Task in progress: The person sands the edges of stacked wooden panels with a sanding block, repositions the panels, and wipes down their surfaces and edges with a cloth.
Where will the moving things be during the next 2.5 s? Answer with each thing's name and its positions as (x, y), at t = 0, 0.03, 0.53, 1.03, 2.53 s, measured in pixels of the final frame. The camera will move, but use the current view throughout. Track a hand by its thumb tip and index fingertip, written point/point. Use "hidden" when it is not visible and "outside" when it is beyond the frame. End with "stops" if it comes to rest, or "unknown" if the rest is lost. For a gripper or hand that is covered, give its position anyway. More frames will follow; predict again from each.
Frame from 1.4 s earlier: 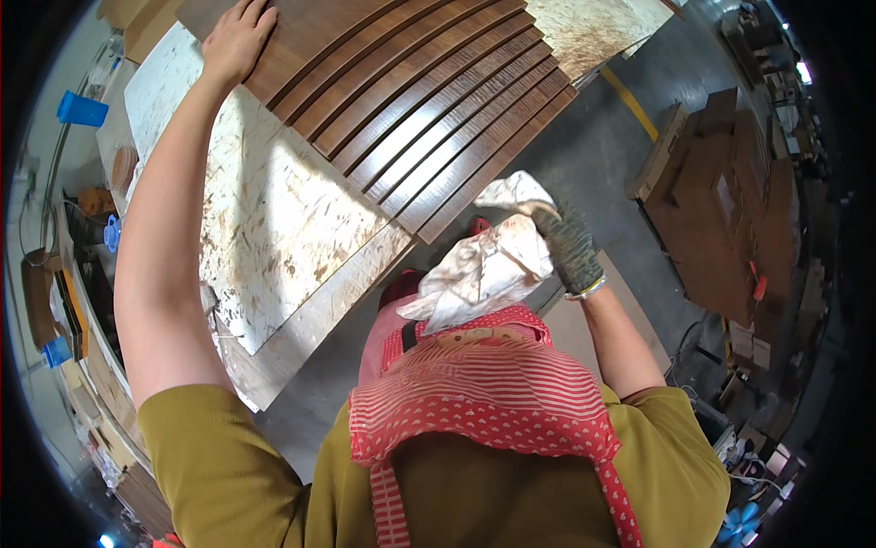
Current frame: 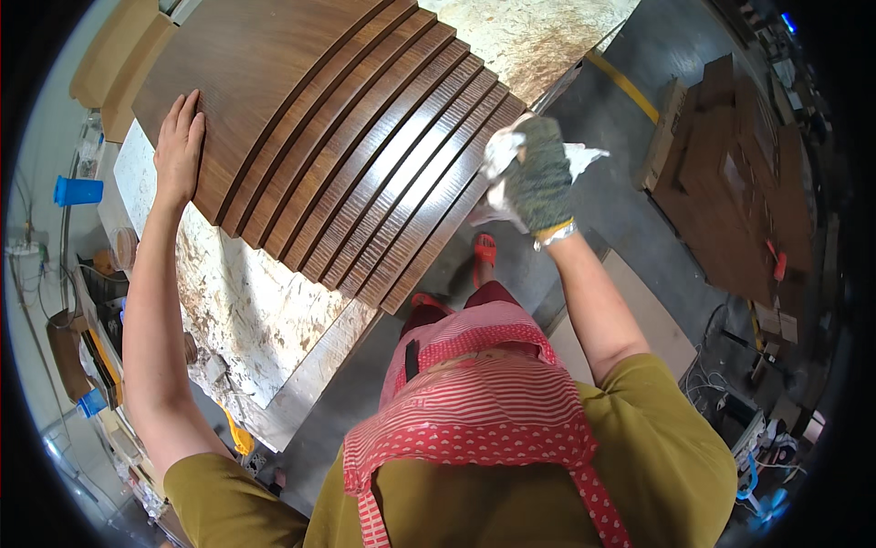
stained white cloth: (504, 175) (509, 177) (541, 142) (467, 264) outside
left hand: (195, 118)/(191, 93) (197, 117)/(191, 92) (200, 116)/(194, 89) (212, 104)/(204, 83) (200, 131)/(171, 114)
right hand: (517, 146)/(525, 119) (521, 139)/(531, 112) (549, 87)/(554, 81) (505, 284)/(416, 255) outside

